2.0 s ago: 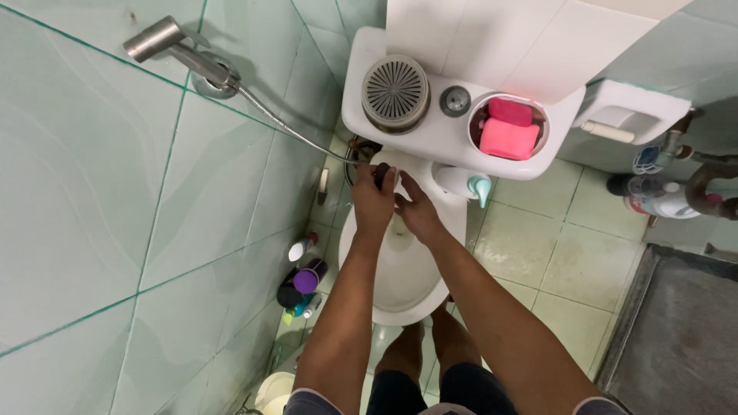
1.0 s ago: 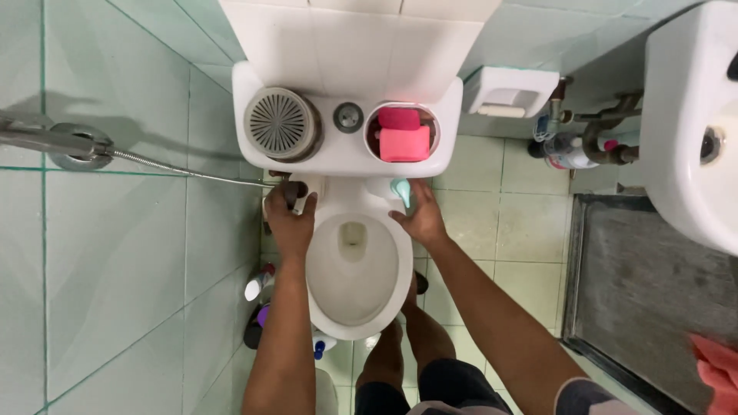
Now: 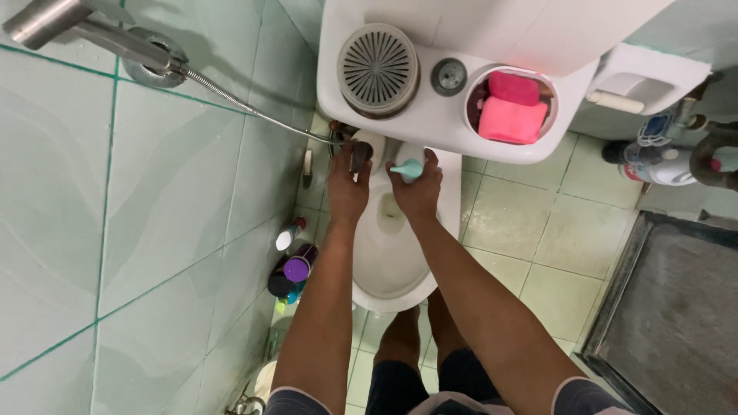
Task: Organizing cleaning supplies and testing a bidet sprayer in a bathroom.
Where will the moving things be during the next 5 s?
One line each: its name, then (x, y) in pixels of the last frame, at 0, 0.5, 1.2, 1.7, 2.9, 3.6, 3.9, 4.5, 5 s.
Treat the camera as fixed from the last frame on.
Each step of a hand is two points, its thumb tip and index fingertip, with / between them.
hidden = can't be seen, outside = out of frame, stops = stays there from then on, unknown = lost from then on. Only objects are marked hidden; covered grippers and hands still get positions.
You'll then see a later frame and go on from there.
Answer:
left hand: (369, 162)/(352, 138) (370, 163)/(358, 140) (363, 200)/(341, 183) (390, 243)/(371, 218) (547, 266)/(525, 239) (507, 219)/(499, 195) (482, 209)/(478, 190) (469, 190)/(467, 173) (460, 194)/(457, 179)
right hand: (387, 168)/(431, 150) (381, 186)/(420, 148) (408, 209)/(427, 189) (413, 224)/(421, 202) (576, 239)/(573, 215) (523, 201)/(526, 185) (501, 197)/(508, 184) (478, 170)/(492, 157) (464, 145)/(474, 138)

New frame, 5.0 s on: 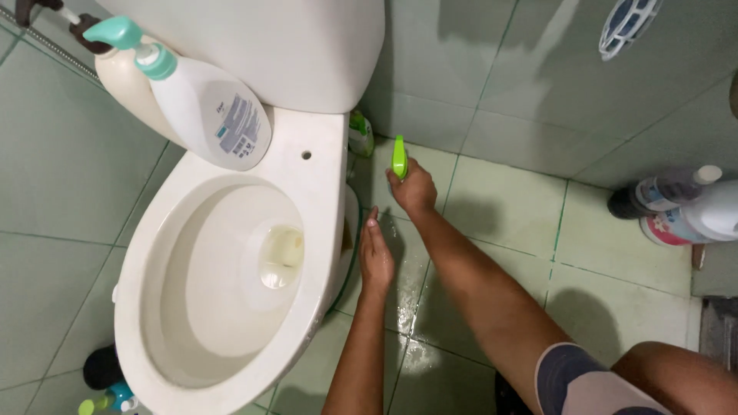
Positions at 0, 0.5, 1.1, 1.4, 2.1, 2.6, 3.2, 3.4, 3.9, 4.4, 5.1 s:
spray bottle with green trigger and blue base: (399, 171) (477, 216) (606, 210) (597, 223) (635, 224) (623, 205) (600, 187) (602, 181) (603, 195) stops
left hand: (370, 223)/(375, 210) (440, 224)/(442, 212) (547, 224)/(542, 216) (593, 219)/(585, 211) (653, 229)/(644, 212) (618, 228)/(608, 214) (603, 229)/(594, 213) (594, 234)/(585, 218) (488, 210)/(473, 192) (352, 218)/(343, 200) (348, 227)/(340, 213)
right hand: (386, 171)/(401, 165) (483, 209)/(493, 203) (620, 205)/(635, 206) (614, 215)/(620, 217) (654, 224)/(667, 224) (643, 202)/(659, 198) (621, 181)/(633, 179) (617, 177)/(630, 181) (501, 188)/(546, 181) (367, 199)/(383, 175) (339, 147)/(354, 125)

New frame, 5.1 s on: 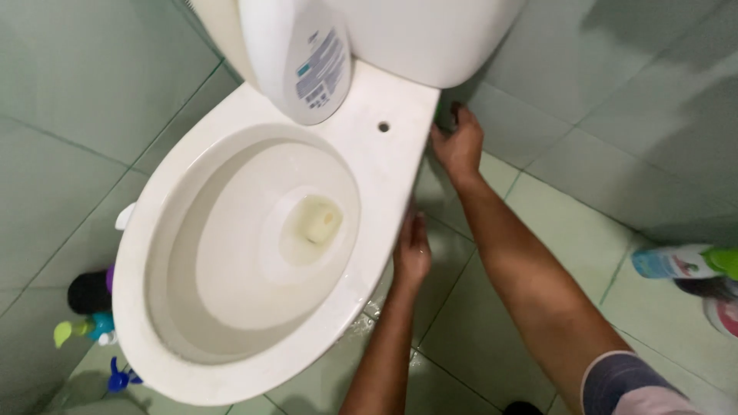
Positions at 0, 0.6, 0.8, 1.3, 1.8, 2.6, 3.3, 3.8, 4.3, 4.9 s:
spray bottle with green trigger and green-white label: (445, 115) (439, 149) (460, 189) (493, 240) (552, 268) (627, 303) (690, 280) (692, 251) (705, 243) (688, 248)
left hand: (420, 216)/(412, 198) (429, 217)/(416, 198) (460, 224)/(433, 190) (524, 264)/(512, 230) (596, 307)/(590, 270) (697, 338)/(677, 305) (679, 342)/(673, 302) (645, 314)/(639, 285) (633, 312)/(626, 283) (522, 272)/(505, 236)
right hand: (430, 124)/(455, 103) (456, 142)/(463, 140) (484, 193)/(493, 182) (539, 273)/(548, 252) (633, 310)/(632, 285) (718, 350)/outside (690, 291)/(731, 284) (685, 256)/(722, 253) (690, 247)/(733, 253) (580, 242)/(588, 228)

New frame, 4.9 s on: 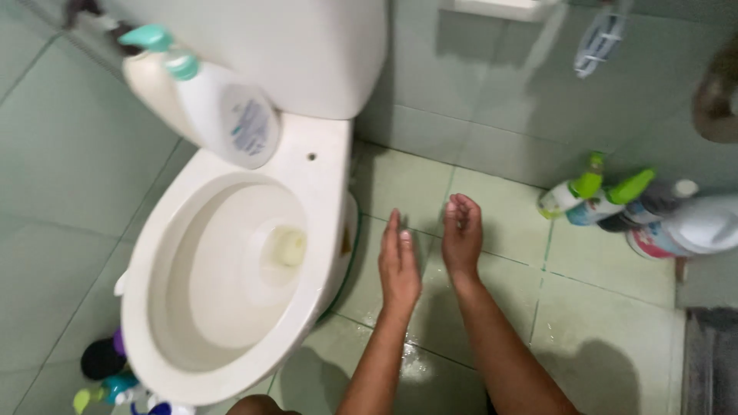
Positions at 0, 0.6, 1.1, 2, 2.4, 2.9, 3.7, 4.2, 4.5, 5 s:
blue bottle with red cap: hidden hidden hidden hidden hidden hidden (421, 196) (505, 241) (563, 236) (542, 199)
left hand: (400, 233)/(389, 212) (326, 238)/(328, 207) (309, 203)/(307, 176) (353, 191)/(342, 181) (348, 191)/(338, 184) (343, 206)/(339, 208) (408, 226)/(397, 209) (499, 262)/(486, 234) (510, 269)/(498, 241) (466, 268)/(458, 244)
right hand: (450, 206)/(457, 196) (383, 211)/(383, 190) (373, 170)/(380, 146) (374, 187)/(376, 163) (358, 180)/(362, 156) (327, 137)/(331, 122) (426, 205)/(428, 192) (512, 252)/(519, 238) (562, 244)/(576, 230) (548, 202)/(560, 192)

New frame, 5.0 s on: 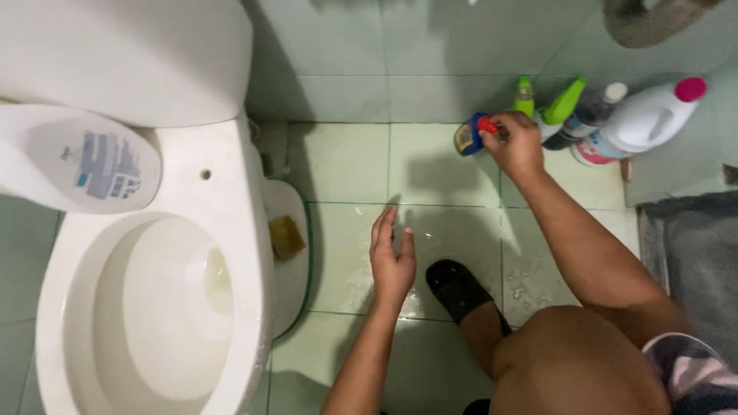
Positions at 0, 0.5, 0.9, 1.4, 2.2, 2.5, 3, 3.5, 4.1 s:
blue bottle with red cap: (473, 134) (427, 188) (429, 206) (416, 213) (408, 192) (448, 178) (483, 114) (477, 107) (477, 107)
left hand: (406, 229)/(393, 206) (431, 197)/(410, 161) (433, 204)/(425, 170) (424, 210)/(412, 177) (421, 195)/(400, 181) (452, 200)/(432, 172) (419, 225)/(403, 196) (383, 213)/(366, 190) (304, 204)/(291, 185)
right hand: (482, 134)/(492, 119) (461, 181)/(458, 161) (445, 190)/(437, 163) (423, 191)/(425, 177) (429, 193)/(441, 172) (442, 191)/(445, 167) (484, 115)/(497, 96) (440, 140)/(455, 126) (316, 177)/(313, 151)

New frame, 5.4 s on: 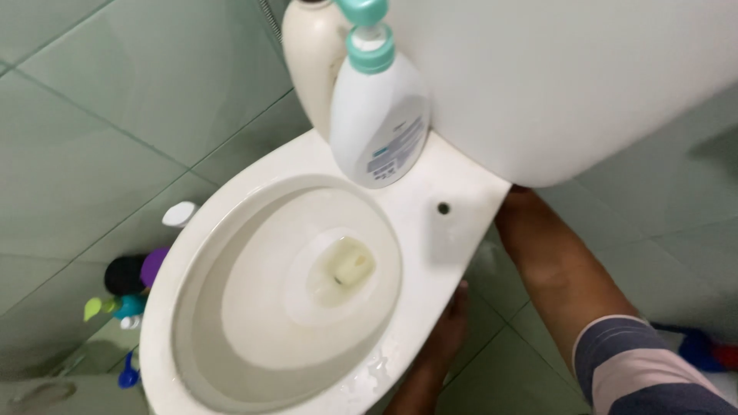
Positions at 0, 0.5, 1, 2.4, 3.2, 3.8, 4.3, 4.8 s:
small white bottle with orange-black label: hidden hidden hidden (618, 372) outside outside (675, 373) (692, 371)
left hand: (457, 276)/(437, 258) (459, 282)/(440, 264) (457, 302)/(450, 281) (541, 397)/(539, 366) outside outside outside/(609, 407) outside/(617, 410)
right hand: (385, 86)/(382, 58) (464, 212)/(464, 188) (471, 206)/(474, 180) (637, 389)/(644, 356) outside outside (681, 387)/(700, 358) (679, 388)/(704, 361)

